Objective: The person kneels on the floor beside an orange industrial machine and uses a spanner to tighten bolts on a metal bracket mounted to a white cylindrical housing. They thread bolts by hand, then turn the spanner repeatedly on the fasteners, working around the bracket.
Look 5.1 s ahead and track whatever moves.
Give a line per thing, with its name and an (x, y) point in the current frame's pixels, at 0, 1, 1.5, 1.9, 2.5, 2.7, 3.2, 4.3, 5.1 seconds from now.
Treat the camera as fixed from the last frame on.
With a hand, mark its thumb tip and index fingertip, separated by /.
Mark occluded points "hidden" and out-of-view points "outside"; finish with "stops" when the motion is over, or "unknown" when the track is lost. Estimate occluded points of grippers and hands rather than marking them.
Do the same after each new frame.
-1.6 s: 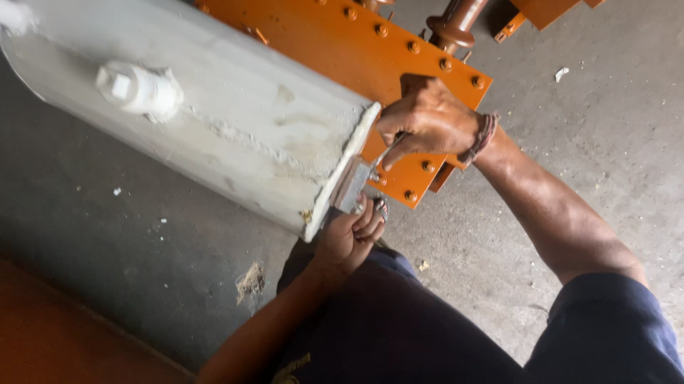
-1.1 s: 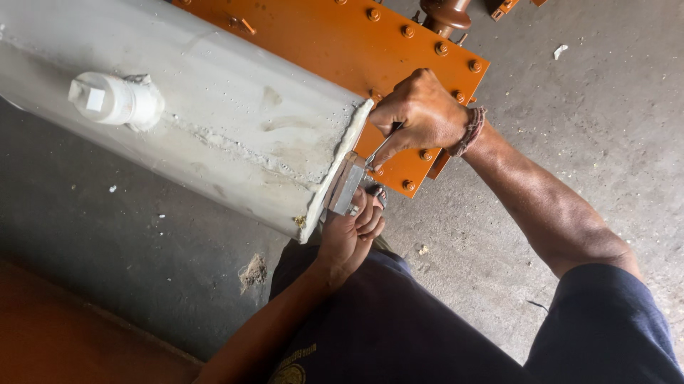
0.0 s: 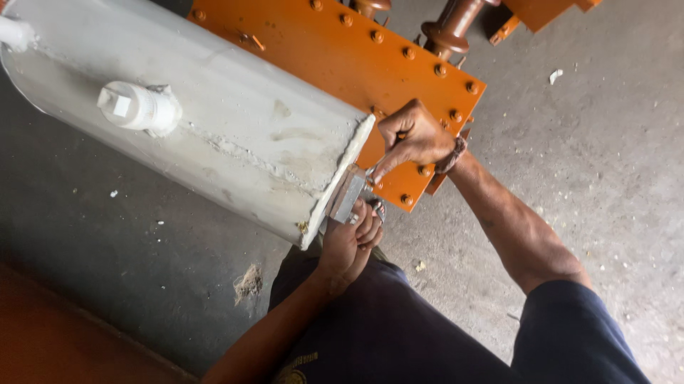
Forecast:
small steel spanner: (387, 156) (384, 158) (383, 162) (384, 167) (382, 172) (382, 173) (379, 179) (383, 192) (375, 187)
right hand: (377, 171)/(406, 147) (373, 176)/(397, 155) (373, 179)/(396, 159) (370, 183)/(393, 166) (368, 186)/(387, 172) (368, 186)/(389, 172) (369, 184)/(383, 179) (371, 186)/(359, 184) (376, 178)/(352, 191)

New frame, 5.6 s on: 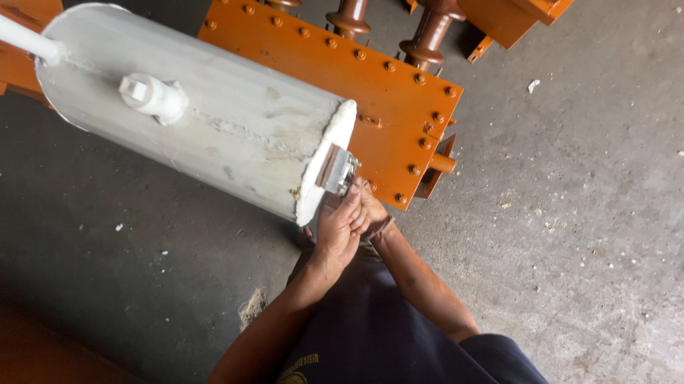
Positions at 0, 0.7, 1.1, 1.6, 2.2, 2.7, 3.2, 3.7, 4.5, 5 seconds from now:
small steel spanner: (354, 180) (381, 196) (380, 211) (384, 197) (385, 195) (376, 182) (375, 179) (376, 175) stops
left hand: (354, 189)/(362, 185) (349, 210)/(360, 206) (353, 212)/(364, 208) (350, 198)/(355, 187) (367, 217)/(369, 206) (347, 193)/(357, 186) (349, 191)/(359, 186) (348, 191)/(356, 198) stops
right hand: (356, 168)/(335, 177) (376, 193)/(382, 218) (379, 216)/(380, 220) (373, 201)/(381, 204) (389, 190)/(376, 190) (369, 188)/(374, 179) (368, 190)/(377, 174) (364, 188)/(387, 173) (366, 188)/(392, 174) (365, 185)/(394, 173)

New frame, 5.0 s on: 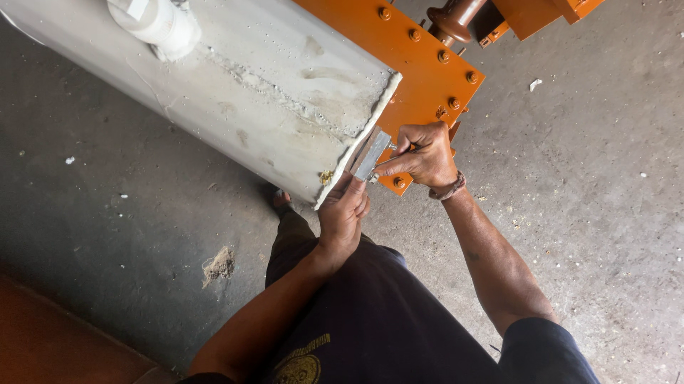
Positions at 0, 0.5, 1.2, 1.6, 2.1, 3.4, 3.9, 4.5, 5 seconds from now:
small steel spanner: (394, 158) (396, 171) (375, 182) (384, 166) (391, 156) (389, 128) (382, 154) (385, 157) (378, 152)
left hand: (359, 175)/(363, 184) (367, 185)/(368, 173) (360, 188)/(366, 179) (367, 171)/(375, 169) (363, 177)/(375, 175) (366, 154)/(361, 142) (357, 158)/(354, 150) (374, 164)/(368, 151) (374, 160)/(366, 148)
right hand: (377, 167)/(410, 159) (382, 175)/(402, 171) (377, 179)/(365, 190) (373, 176)/(379, 169) (380, 162)/(393, 155) (370, 138)/(385, 130) (390, 170)/(384, 158) (393, 154)/(388, 167) (380, 155)/(365, 167)

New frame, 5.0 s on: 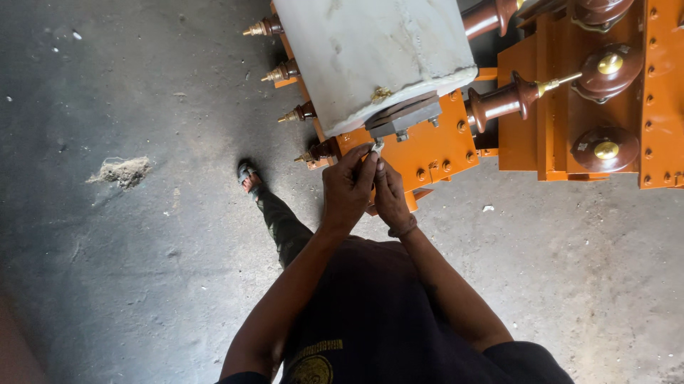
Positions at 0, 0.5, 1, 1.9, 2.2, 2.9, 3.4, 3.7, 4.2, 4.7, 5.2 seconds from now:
small steel spanner: (377, 158) (374, 155) (369, 154) (354, 163) (341, 171) (383, 167) (386, 164) (390, 167) (372, 173) (350, 176) (335, 168)
left hand: (375, 157)/(374, 145) (372, 155)/(371, 141) (368, 157)/(367, 143) (352, 155)/(357, 156) (347, 157)/(347, 163) (336, 175)/(334, 171) (339, 171)/(340, 180) (343, 170)/(352, 172) (341, 168)/(353, 159) (349, 166)/(358, 165) (340, 164)/(343, 170)
right hand: (379, 160)/(357, 163) (374, 155)/(353, 159) (364, 157)/(341, 155) (356, 173)/(324, 178) (346, 167)/(323, 173) (365, 169)/(400, 180) (374, 166)/(407, 174) (374, 170)/(414, 181) (371, 157)/(365, 176) (358, 165)/(334, 175) (339, 183)/(313, 195)

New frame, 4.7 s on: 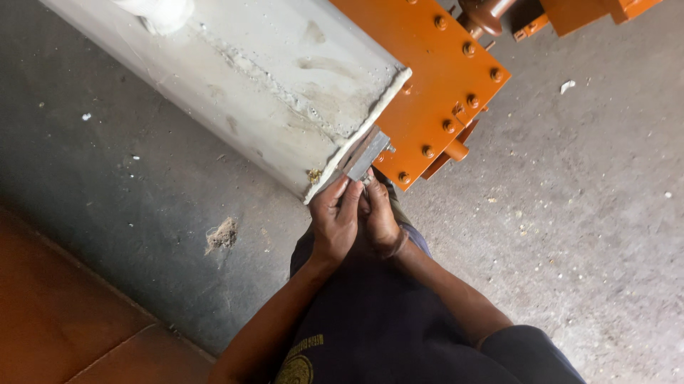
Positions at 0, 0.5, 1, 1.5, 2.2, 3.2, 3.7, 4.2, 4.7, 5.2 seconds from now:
small steel spanner: (369, 181) (353, 180) (361, 179) (355, 173) (355, 187) (354, 186) (353, 183) (353, 180) (361, 204) (392, 165)
left hand: (358, 183)/(367, 175) (350, 184)/(357, 185) (345, 181)/(352, 175) (354, 185)/(359, 172) (357, 192)/(356, 191) (358, 192)/(358, 197) (355, 193)/(358, 195) (353, 190)/(358, 192) (361, 198)/(361, 206) (363, 174)/(368, 166)
right hand: (371, 167)/(354, 188) (364, 191)/(347, 215) (350, 178)/(362, 190) (350, 171)/(352, 181) (354, 180)/(354, 198) (356, 181)/(345, 195) (360, 181)/(341, 198) (358, 181)/(340, 194) (377, 199)/(364, 206) (392, 172)/(400, 166)

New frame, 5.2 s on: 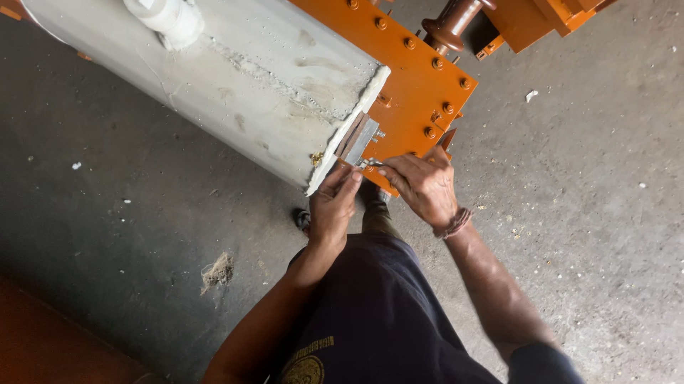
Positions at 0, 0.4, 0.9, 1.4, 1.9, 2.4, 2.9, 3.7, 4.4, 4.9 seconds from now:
small steel spanner: (383, 165) (382, 160) (386, 157) (388, 160) (389, 162) (406, 161) (412, 157) (409, 181) (423, 186) (385, 193)
left hand: (357, 178)/(360, 171) (357, 168)/(362, 158) (360, 168)/(366, 161) (359, 170)/(364, 161) (356, 178)/(362, 176) (361, 210)/(363, 197) (357, 191)/(363, 197) (360, 182)/(369, 161) (340, 179)/(356, 191) (331, 177)/(373, 165)
right hand: (383, 172)/(390, 167) (391, 161)/(391, 153) (407, 158)/(400, 152) (390, 161)/(390, 153) (374, 175)/(394, 160) (379, 179)/(403, 167) (402, 162)/(421, 157) (398, 181)/(408, 185) (396, 197)/(405, 199) (368, 202)/(372, 185)

